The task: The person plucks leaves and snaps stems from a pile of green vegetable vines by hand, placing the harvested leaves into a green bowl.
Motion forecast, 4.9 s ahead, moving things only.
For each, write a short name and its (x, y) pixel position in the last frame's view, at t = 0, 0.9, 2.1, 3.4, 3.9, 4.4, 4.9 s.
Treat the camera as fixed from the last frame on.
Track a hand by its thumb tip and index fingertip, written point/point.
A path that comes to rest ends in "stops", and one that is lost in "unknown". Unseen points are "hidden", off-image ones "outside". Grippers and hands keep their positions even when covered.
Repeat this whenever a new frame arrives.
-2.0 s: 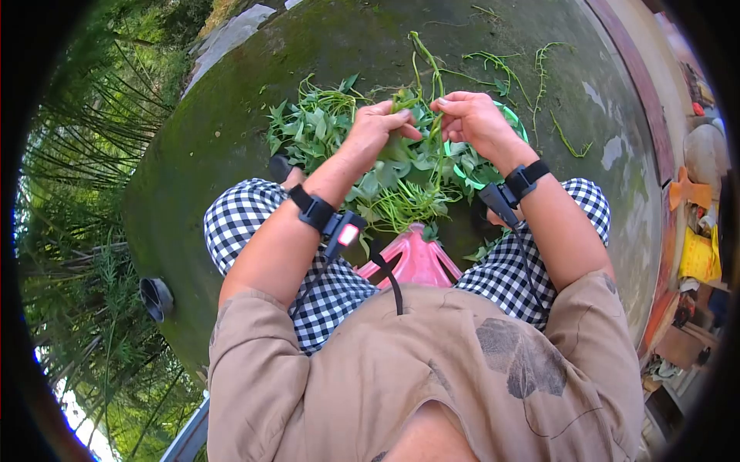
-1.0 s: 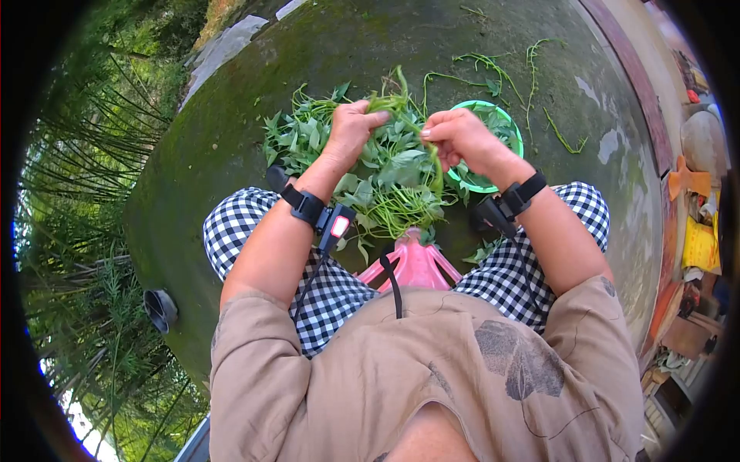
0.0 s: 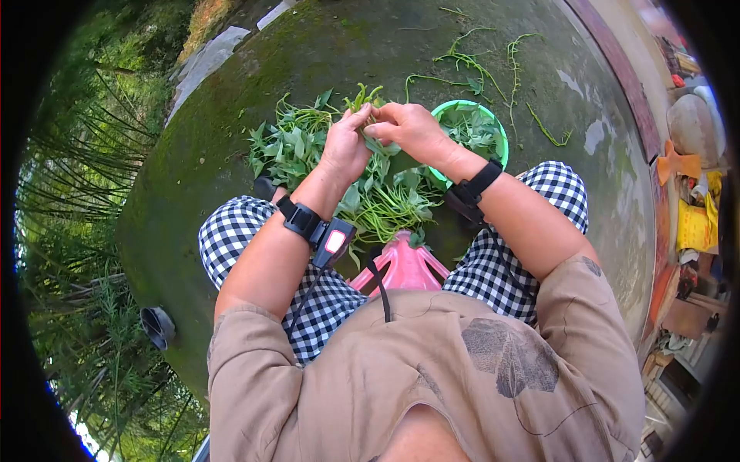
bunch of plucked leaf stalks: (365, 121) (634, 221) hidden hidden hidden hidden hidden
short leafy vine shoot: hidden hidden hidden (384, 117) (390, 106) (370, 113) (368, 128)
left hand: (363, 105)/(372, 107) (375, 146)/(378, 134) (363, 215)/(357, 222) (323, 115)/(332, 115) (370, 131)/(368, 132) (358, 151)/(350, 148) (365, 147)/(356, 149)
right hand: (371, 127)/(379, 122) (637, 213)/(638, 211) (549, 244)/(547, 255) (397, 116)/(388, 124) (393, 118)/(389, 116) (389, 118)/(391, 118) (379, 138)/(382, 133)

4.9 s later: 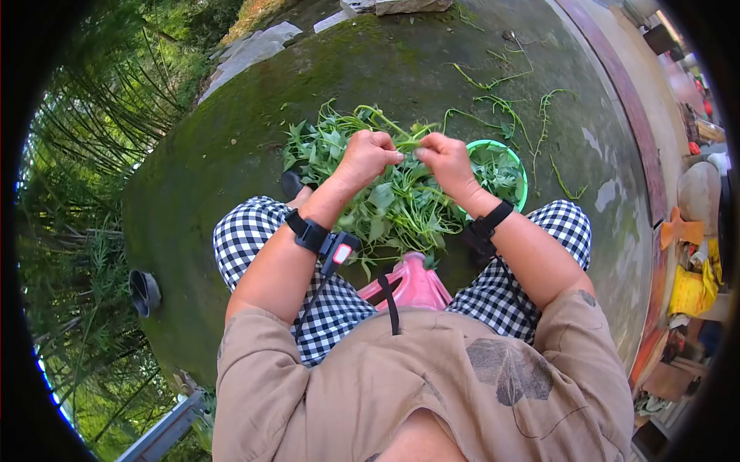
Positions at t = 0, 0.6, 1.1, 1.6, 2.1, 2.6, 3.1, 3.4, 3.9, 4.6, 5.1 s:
short leafy vine shoot: (407, 141) (422, 157) hidden hidden hidden hidden hidden hidden hidden hidden hidden
branching leafy vine: hidden hidden hidden (425, 215) (403, 183) (444, 136) (460, 117) (444, 103) (448, 74) (434, 115) (419, 122)
left hand: (401, 160)/(391, 161) (408, 166)/(407, 162) (411, 214)/(416, 180) (411, 206)/(410, 195) (417, 226)/(417, 208) (412, 179)/(419, 167) (383, 218)/(397, 216) (372, 241)/(372, 243) (367, 247)/(376, 251) (376, 122)/(384, 117) (405, 100)/(411, 101)
right hand: (417, 154)/(420, 149) (434, 160)/(424, 147) (417, 189)/(414, 185) (457, 214)/(461, 196) (429, 171)/(432, 179) (464, 162)/(468, 148) (509, 104)/(509, 105) (510, 92)/(506, 90) (485, 103)/(484, 97) (462, 138)/(455, 144) (446, 153)/(445, 153)

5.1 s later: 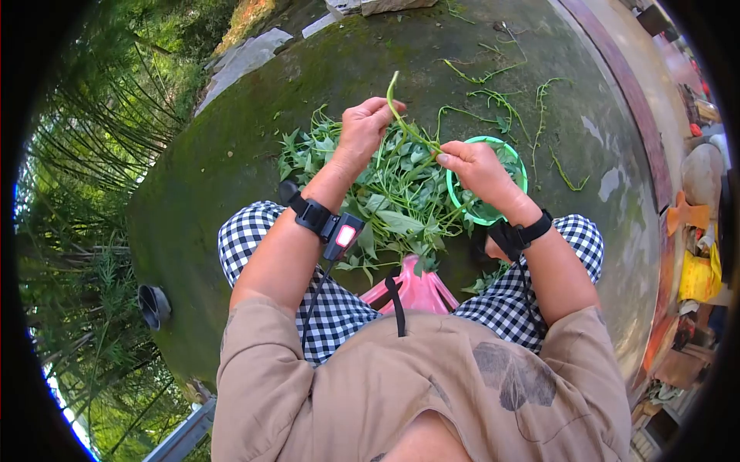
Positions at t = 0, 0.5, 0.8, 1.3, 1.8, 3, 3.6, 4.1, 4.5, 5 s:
branching leafy vine: (410, 129) (429, 134) (407, 131) (407, 147) (418, 138) (423, 173) (439, 131) hidden hidden hidden
bunch of broad-leaved stalks: hidden hidden (339, 129) (362, 166) (393, 207) (390, 212) (384, 210) (376, 194) (336, 185) (254, 174)
left hand: (395, 108)/(401, 107) (418, 137)/(427, 143) (343, 122)/(348, 127) (379, 143)/(379, 144) (428, 174)/(432, 173) (418, 183)/(420, 193) (412, 188)/(409, 197) (365, 141)/(377, 144) (329, 125)/(337, 132) (240, 118)/(250, 118)
right hand: (440, 159)/(440, 158) (453, 154)/(457, 161) (443, 163)/(443, 172) (439, 157)/(443, 169) (437, 149)/(433, 153) (431, 178)/(433, 174) (455, 102)/(457, 109) (405, 147)/(407, 146) (401, 206)/(394, 199) (352, 215)/(343, 208)

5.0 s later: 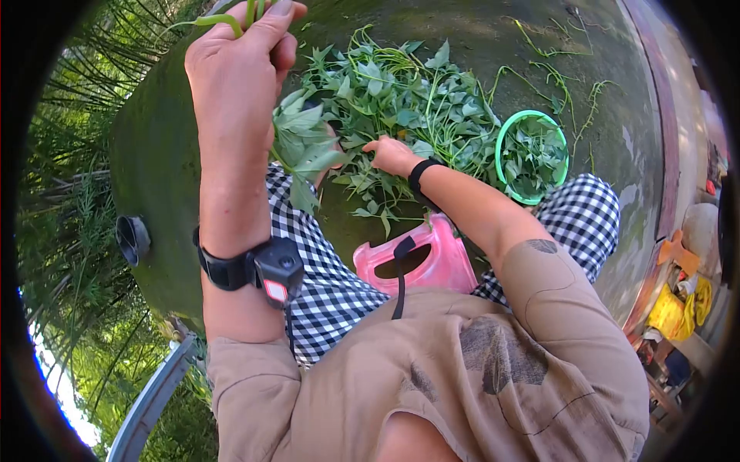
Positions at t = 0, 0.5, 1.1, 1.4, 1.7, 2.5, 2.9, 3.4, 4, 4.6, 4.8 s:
bunch of broad-leaved stalks: (289, 104) (360, 123) (333, 87) (361, 63) (364, 60) (635, 394) (559, 353) (524, 288) hidden hidden hidden
left hand: (284, 4)/(300, 9) outside (239, 8)/outside (244, 3)/outside (236, 8)/(250, 3) (663, 397)/(657, 379) (602, 222)/(594, 205) (449, 149)/(440, 145) (424, 164)/(425, 160) (432, 150)/(434, 146) (431, 151)/(431, 148)
right hand: (378, 161)/(368, 150) (380, 176)/(380, 167) (365, 182)/(364, 170) (369, 186)/(369, 161) (458, 153)/(465, 114) (635, 393)/(631, 382) (571, 348)/(567, 346) (524, 285)/(530, 282) (681, 335)/(683, 319) (597, 154)/(589, 152) (591, 149)/(585, 149)

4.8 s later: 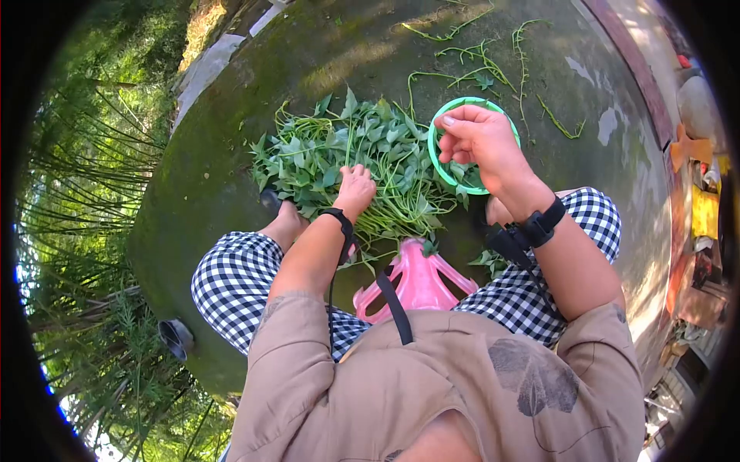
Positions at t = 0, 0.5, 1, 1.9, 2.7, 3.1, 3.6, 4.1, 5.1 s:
leafy vine sprig: (349, 150) (322, 90) (372, 207) (424, 18) (402, 103) (388, 132) (393, 144) (393, 147) (396, 109)
left hand: (365, 191)/(365, 187) (306, 91)/(309, 90) (352, 132)/(364, 134) (374, 112)/(395, 94) (312, 106)/(314, 101) (381, 143)/(378, 139) (386, 153)/(387, 149) (387, 152)/(378, 152) (222, 111)/(220, 105)
right hand: (445, 119)/(441, 123) (428, 123)/(427, 122) (372, 192)/(361, 188) (421, 104)/(401, 104) (417, 111)/(422, 123) (398, 123)/(403, 131) (396, 145)/(397, 141) (400, 145)/(403, 143) (440, 121)/(440, 125)

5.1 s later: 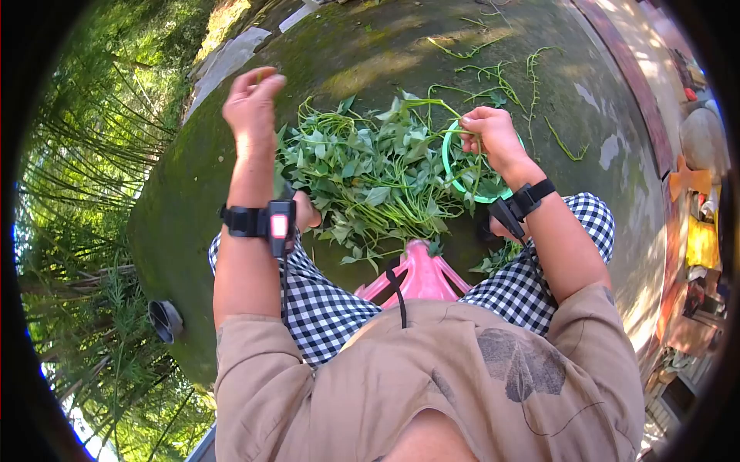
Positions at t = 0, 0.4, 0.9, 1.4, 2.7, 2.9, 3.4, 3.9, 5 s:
leafy vine sprig: (425, 106) (415, 115) (425, 123) (402, 111) (410, 154) (412, 157) (394, 142) (381, 147) (407, 161)
left hand: (282, 78)/(279, 73) (419, 135)/(422, 128) (430, 141)/(427, 140) (353, 87)/(362, 84) (412, 154)/(412, 160) (406, 148)/(409, 153) (338, 102)/(351, 101) (272, 86)/(263, 79) (405, 172)/(401, 167)
right hand: (463, 120)/(463, 123) (442, 116)/(444, 120) (429, 122)/(430, 125) (434, 124)/(436, 127) (420, 154)/(425, 149) (414, 152)/(419, 147) (421, 151)/(422, 146) (448, 138)/(448, 144) (438, 160)/(438, 160)

